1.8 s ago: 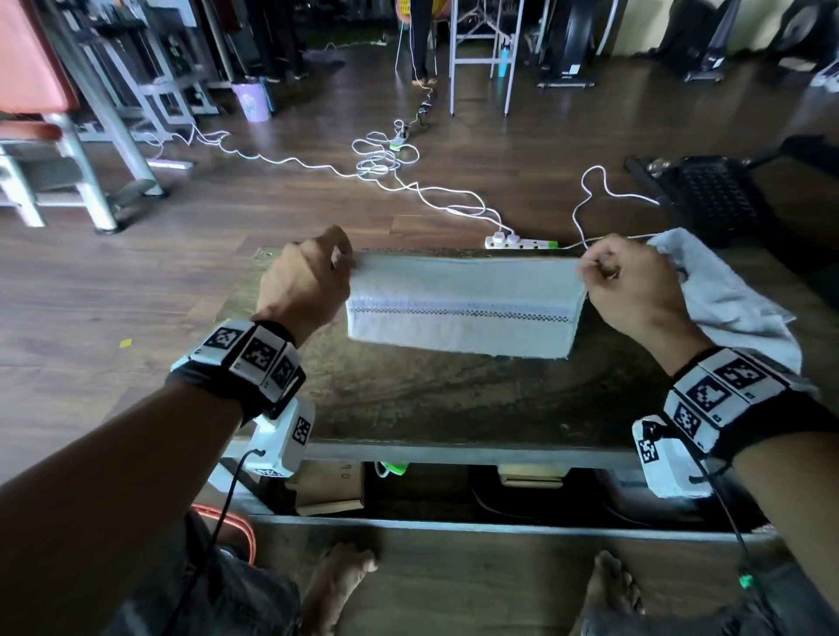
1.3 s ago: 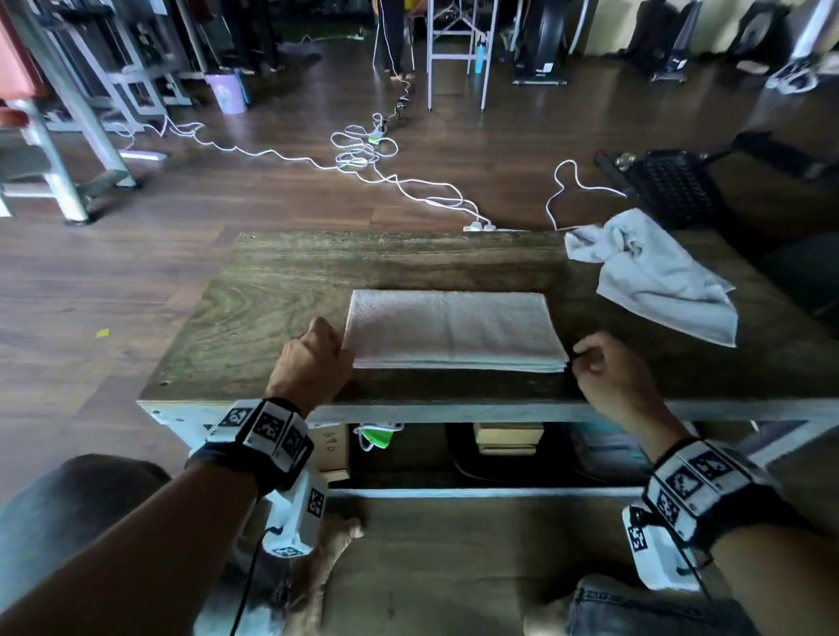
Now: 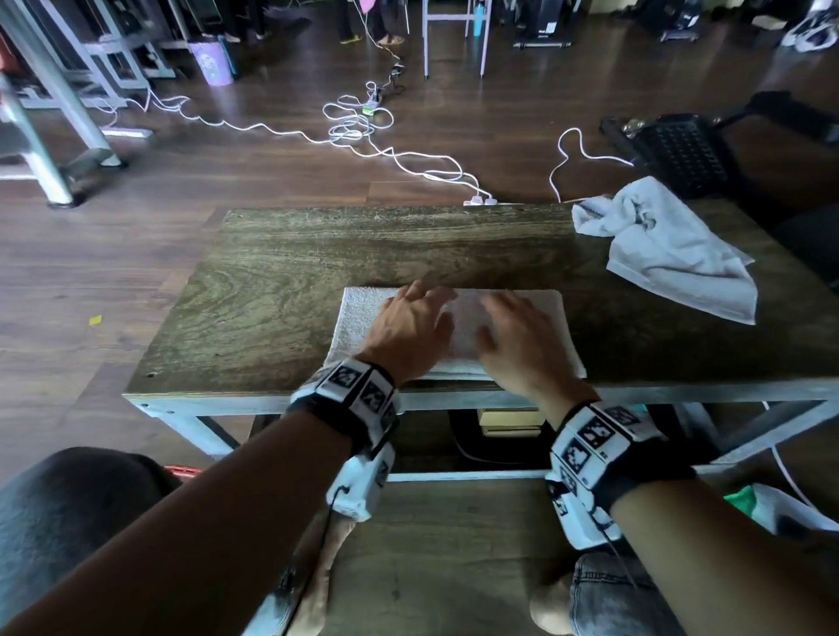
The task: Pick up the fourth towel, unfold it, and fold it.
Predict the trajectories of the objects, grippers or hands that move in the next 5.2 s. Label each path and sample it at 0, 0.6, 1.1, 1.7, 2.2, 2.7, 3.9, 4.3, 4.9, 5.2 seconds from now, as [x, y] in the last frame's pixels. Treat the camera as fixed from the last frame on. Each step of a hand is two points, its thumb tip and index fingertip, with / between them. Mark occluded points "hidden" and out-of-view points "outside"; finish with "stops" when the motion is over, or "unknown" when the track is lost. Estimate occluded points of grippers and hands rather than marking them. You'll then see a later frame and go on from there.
white towel with checkered stripe: [456, 333] [456, 333] [456, 333] [456, 333] [448, 326] [452, 334] [425, 355] [424, 354] [425, 345] [423, 338]
left hand: [450, 319]/[454, 301] [448, 328]/[443, 293] [430, 334]/[411, 295] [415, 335]/[385, 295] [407, 334]/[372, 331] [353, 404]/[392, 348] [382, 317]/[372, 320] [378, 309]/[367, 318] [393, 291]/[364, 277] [425, 356]/[419, 323]
right hand: [477, 326]/[474, 311] [466, 324]/[470, 295] [494, 325]/[513, 294] [504, 333]/[536, 312] [509, 365]/[496, 333] [487, 412]/[475, 337] [461, 332]/[467, 355] [461, 325]/[472, 347] [450, 333]/[471, 292] [477, 325]/[468, 320]

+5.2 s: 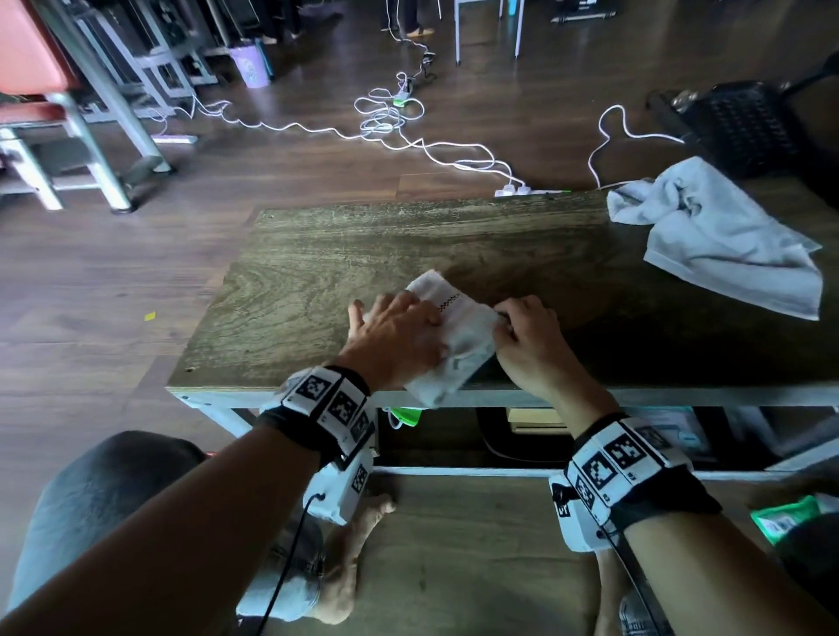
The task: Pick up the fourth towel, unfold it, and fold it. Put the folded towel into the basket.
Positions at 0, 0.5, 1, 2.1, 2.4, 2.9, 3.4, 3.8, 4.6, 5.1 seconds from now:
white towel with checkered stripe: [443, 336] [420, 319] [421, 319] [425, 309] [425, 309] [425, 309] [421, 318] [388, 315] [98, 478] [181, 553]
left hand: [445, 354]/[440, 321] [468, 365]/[467, 320] [475, 350]/[480, 330] [431, 336]/[412, 290] [429, 330]/[417, 289] [418, 326]/[415, 293] [416, 323]/[372, 298] [384, 305]/[378, 292] [78, 504]/[78, 489] [186, 568]/[160, 589]
right hand: [500, 322]/[490, 317] [481, 360]/[476, 347] [468, 362]/[468, 340] [414, 312]/[415, 282] [416, 312]/[427, 285] [429, 316]/[446, 282] [432, 322]/[479, 287] [421, 304]/[429, 313] [143, 442]/[139, 400] [179, 525]/[169, 505]

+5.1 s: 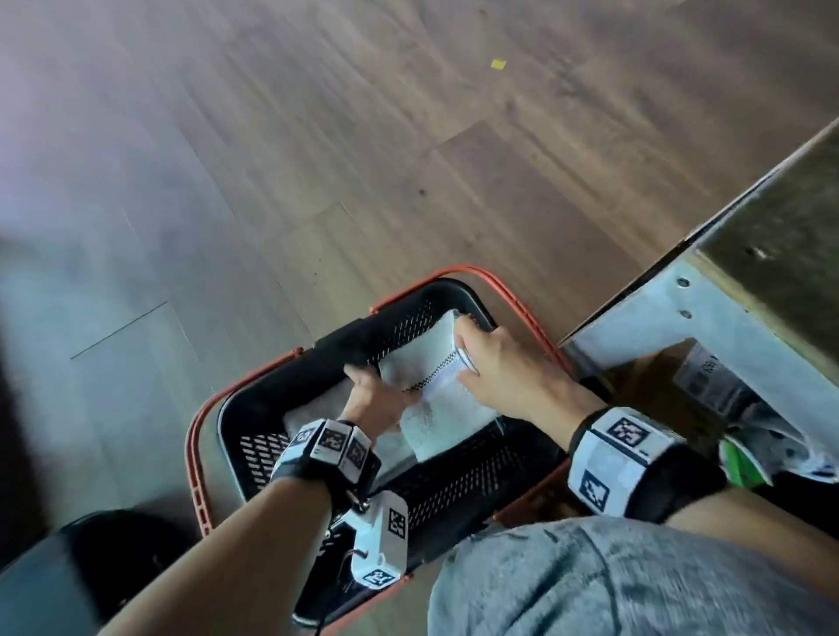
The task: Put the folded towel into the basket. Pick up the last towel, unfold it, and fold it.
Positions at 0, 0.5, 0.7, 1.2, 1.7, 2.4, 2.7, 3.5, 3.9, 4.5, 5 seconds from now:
left hand: [426, 398]/[379, 373] [418, 398]/[411, 386] [404, 381]/[411, 381] [620, 281]/[601, 292] unknown
right hand: [463, 370]/[464, 337] [474, 391]/[469, 386] [469, 379]/[471, 386] [701, 297]/[695, 322] unknown

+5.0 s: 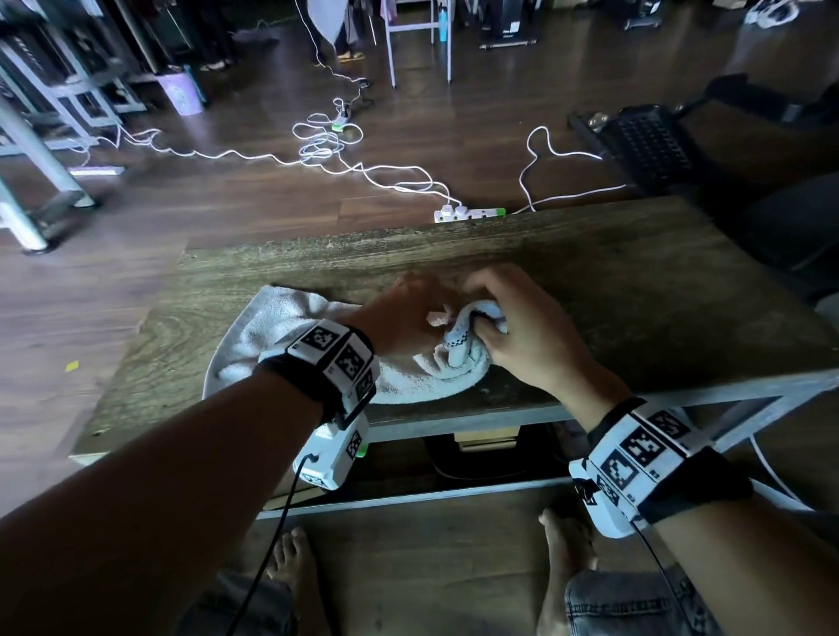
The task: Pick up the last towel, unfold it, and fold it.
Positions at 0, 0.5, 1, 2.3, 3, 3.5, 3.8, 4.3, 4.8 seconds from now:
white towel with checkered stripe: [387, 361] [384, 363] [393, 352] [354, 380] [364, 363] [333, 356] [357, 181] [360, 155] [346, 173]
left hand: [448, 325]/[456, 318] [441, 310]/[439, 312] [420, 370]/[419, 336] [380, 354]/[365, 319] [331, 313]/[326, 307] [345, 355]/[341, 363] [345, 187]/[342, 199] [280, 133]/[277, 127] [268, 165]/[263, 162]
right hand: [475, 319]/[465, 300] [446, 324]/[450, 319] [498, 321]/[501, 303] [493, 294]/[467, 277] [494, 276]/[472, 281] [395, 369]/[401, 371] [408, 193]/[407, 193] [452, 111]/[446, 116] [444, 148]/[442, 151]

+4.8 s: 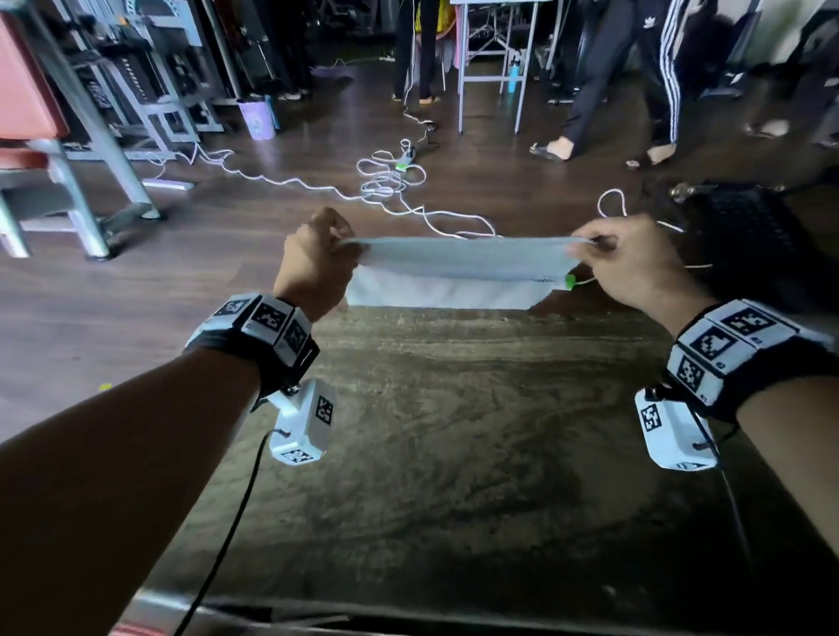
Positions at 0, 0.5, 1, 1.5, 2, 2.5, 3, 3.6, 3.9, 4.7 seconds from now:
white towel with checkered stripe: [459, 273] [467, 397] [494, 603] [471, 538] [468, 471] [468, 479] [483, 545] [491, 525] [501, 531] [501, 533]
left hand: [357, 240]/[352, 238] [320, 400]/[304, 402] [312, 560]/[290, 559] [335, 417]/[325, 427] [380, 345]/[369, 349] [377, 397]/[386, 370] [535, 489]/[520, 476] [540, 423]/[540, 414] [549, 434]/[549, 427] [559, 445]/[546, 438]
right hand: [570, 243]/[566, 245] [621, 399]/[627, 417] [747, 592]/[735, 617] [632, 424]/[629, 441] [545, 357]/[552, 362] [531, 398]/[534, 395] [546, 494]/[543, 464] [554, 437]/[540, 428] [570, 444]/[561, 443] [575, 440]/[572, 443]

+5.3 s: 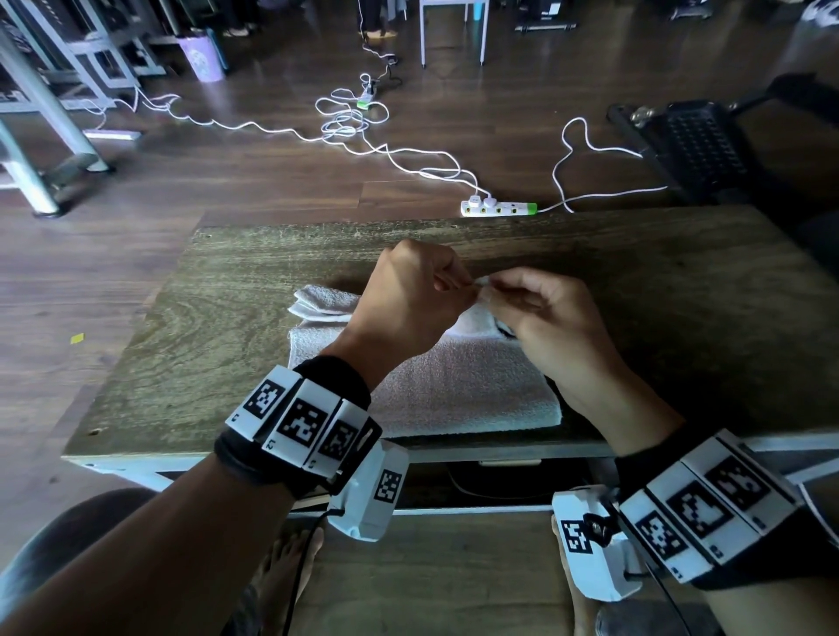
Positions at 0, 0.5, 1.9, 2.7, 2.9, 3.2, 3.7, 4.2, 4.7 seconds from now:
white towel with checkered stripe: [435, 367] [435, 364] [439, 357] [441, 322] [433, 399] [432, 381] [430, 355] [427, 327] [435, 356]
left hand: [476, 291]/[467, 292] [474, 305]/[458, 312] [264, 264]/[250, 229] [279, 323]/[280, 324] [298, 426]/[299, 427] [296, 356]/[284, 355] [322, 318]/[312, 318] [320, 275]/[309, 274] [298, 393]/[309, 381]
right hand: [480, 293]/[475, 285] [495, 281]/[489, 274] [651, 188]/[648, 192] [622, 284]/[615, 289] [599, 358]/[587, 368] [573, 315]/[563, 321] [516, 289]/[518, 295] [544, 270]/[538, 266] [577, 388]/[571, 373]

